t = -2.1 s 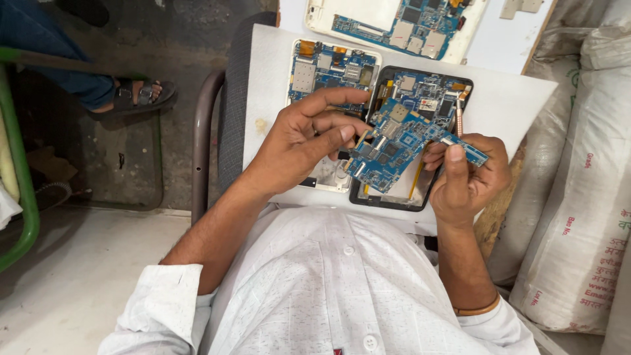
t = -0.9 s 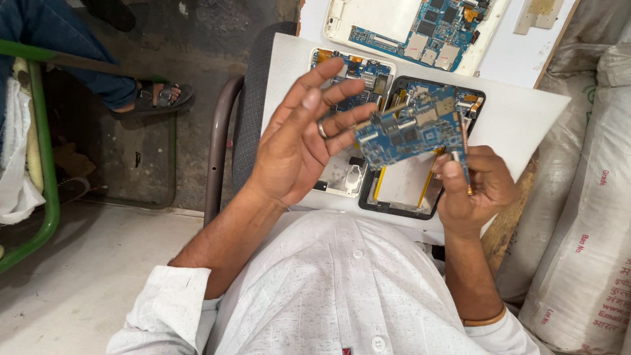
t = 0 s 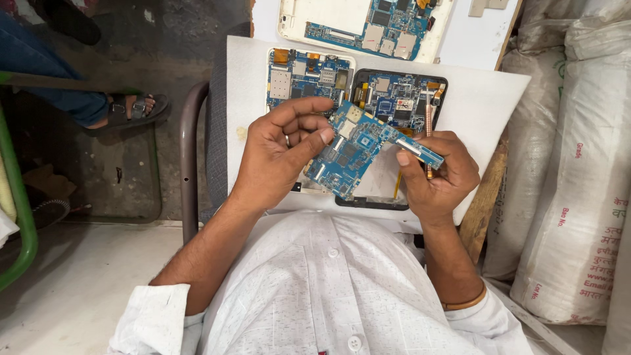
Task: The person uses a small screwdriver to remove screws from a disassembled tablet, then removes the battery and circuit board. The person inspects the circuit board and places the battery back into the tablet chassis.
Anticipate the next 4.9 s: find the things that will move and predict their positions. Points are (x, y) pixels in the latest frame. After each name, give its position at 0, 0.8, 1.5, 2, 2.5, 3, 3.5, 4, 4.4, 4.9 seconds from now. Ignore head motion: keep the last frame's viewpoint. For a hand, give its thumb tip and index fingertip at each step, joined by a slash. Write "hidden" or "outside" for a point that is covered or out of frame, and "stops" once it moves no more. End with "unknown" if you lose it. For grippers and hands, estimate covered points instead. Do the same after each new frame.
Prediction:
blue L-shaped circuit board: (355, 147) (361, 153) (357, 148) (357, 148) (350, 141) (348, 141) (344, 149) (339, 153) stops
small copper-colored screwdriver: (429, 133) (437, 131) (438, 123) (436, 122) (434, 128) (431, 129) (429, 130) (421, 135) (405, 139) (396, 149)
left hand: (327, 136)/(329, 106) (333, 149)/(337, 110) (331, 145)/(335, 108) (332, 145)/(337, 108) (322, 137)/(327, 108) (321, 137)/(326, 108) (320, 127)/(327, 96) (316, 116)/(332, 126) (313, 115)/(326, 133) (320, 129)/(325, 137)
right hand: (401, 153)/(416, 143) (412, 153)/(426, 138) (409, 145)/(418, 132) (411, 144)/(417, 135) (403, 153)/(412, 138) (403, 151)/(410, 137) (397, 152)/(409, 136) (386, 156)/(401, 144) (383, 158)/(396, 149) (381, 160)/(395, 155)

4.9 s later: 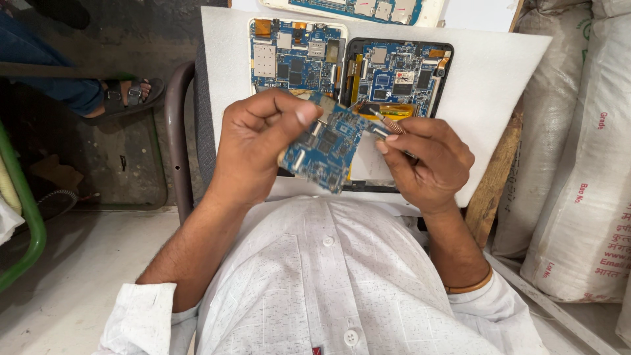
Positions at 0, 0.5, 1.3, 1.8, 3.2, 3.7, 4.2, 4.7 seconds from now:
blue L-shaped circuit board: (329, 140) (343, 138) (345, 137) (344, 136) (345, 142) stops
small copper-colored screwdriver: (395, 129) (415, 110) (415, 108) (412, 107) (411, 107) (409, 107) (409, 115) (427, 106)
left hand: (307, 112)/(314, 120) (319, 144)/(318, 113) (319, 140)/(318, 101) (320, 142)/(319, 104) (324, 145)/(319, 107) (326, 153)/(323, 110) (329, 147)/(332, 89) (330, 142)/(329, 95)
right hand: (379, 142)/(394, 137) (397, 136)/(408, 114) (396, 134)/(405, 112) (397, 131)/(404, 113) (395, 132)/(403, 112) (397, 131)/(401, 117) (406, 135)/(400, 123) (421, 139)/(418, 116)

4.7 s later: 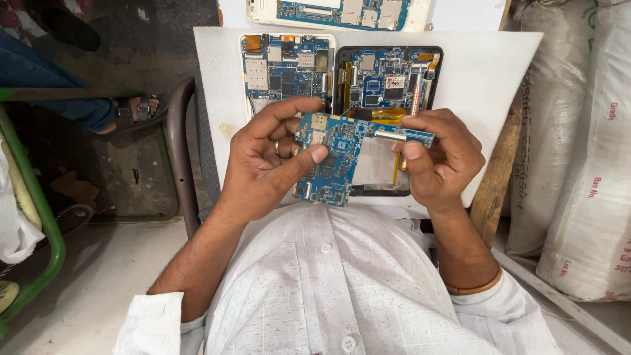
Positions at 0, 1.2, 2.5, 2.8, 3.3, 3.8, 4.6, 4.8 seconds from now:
blue L-shaped circuit board: (337, 155) (362, 163) (332, 146) (314, 128) (295, 139) (310, 172) (316, 160) (331, 151)
small copper-colored screwdriver: (414, 111) (418, 111) (403, 117) (386, 128) (372, 134) (381, 130) (393, 139) (399, 128)
left hand: (320, 151)/(317, 106) (346, 169)/(342, 136) (278, 130)/(328, 94) (316, 155)/(305, 81) (306, 181)/(295, 85) (338, 257)/(308, 121) (279, 208)/(308, 103) (321, 170)/(315, 105)
right hand: (410, 144)/(407, 121) (417, 141)/(421, 124) (394, 144)/(401, 130) (371, 148)/(381, 138) (361, 160)/(367, 144) (369, 151)/(376, 144) (376, 155)/(387, 139) (381, 144)/(395, 128)

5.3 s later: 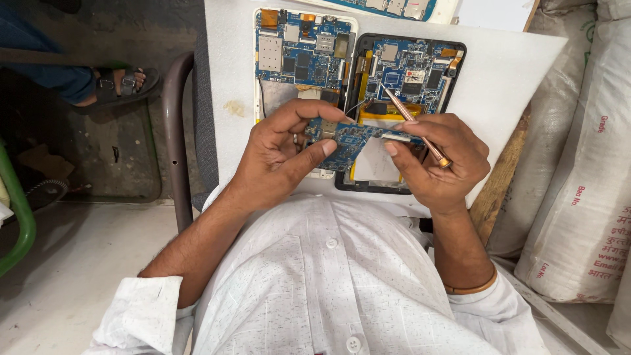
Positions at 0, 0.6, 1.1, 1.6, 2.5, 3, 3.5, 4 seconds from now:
blue L-shaped circuit board: (343, 143) (343, 152) (342, 151) (344, 140) (355, 105) (358, 104) (357, 104) (359, 125)
small copper-colored screwdriver: (415, 125) (416, 130) (421, 129) (424, 127) (430, 130) (428, 127) (432, 124) (404, 108)
left hand: (332, 147)/(339, 117) (329, 145)/(338, 97) (310, 125)/(336, 95) (296, 115)/(324, 84) (310, 133)/(320, 78) (310, 132)/(320, 80) (310, 126)/(315, 74) (325, 135)/(334, 85)
right hand: (389, 141)/(409, 125) (395, 143)/(409, 130) (399, 142)/(416, 127) (402, 143)/(419, 132) (408, 139)/(428, 129) (416, 132)/(428, 127) (432, 155)/(434, 124) (387, 140)/(394, 123)

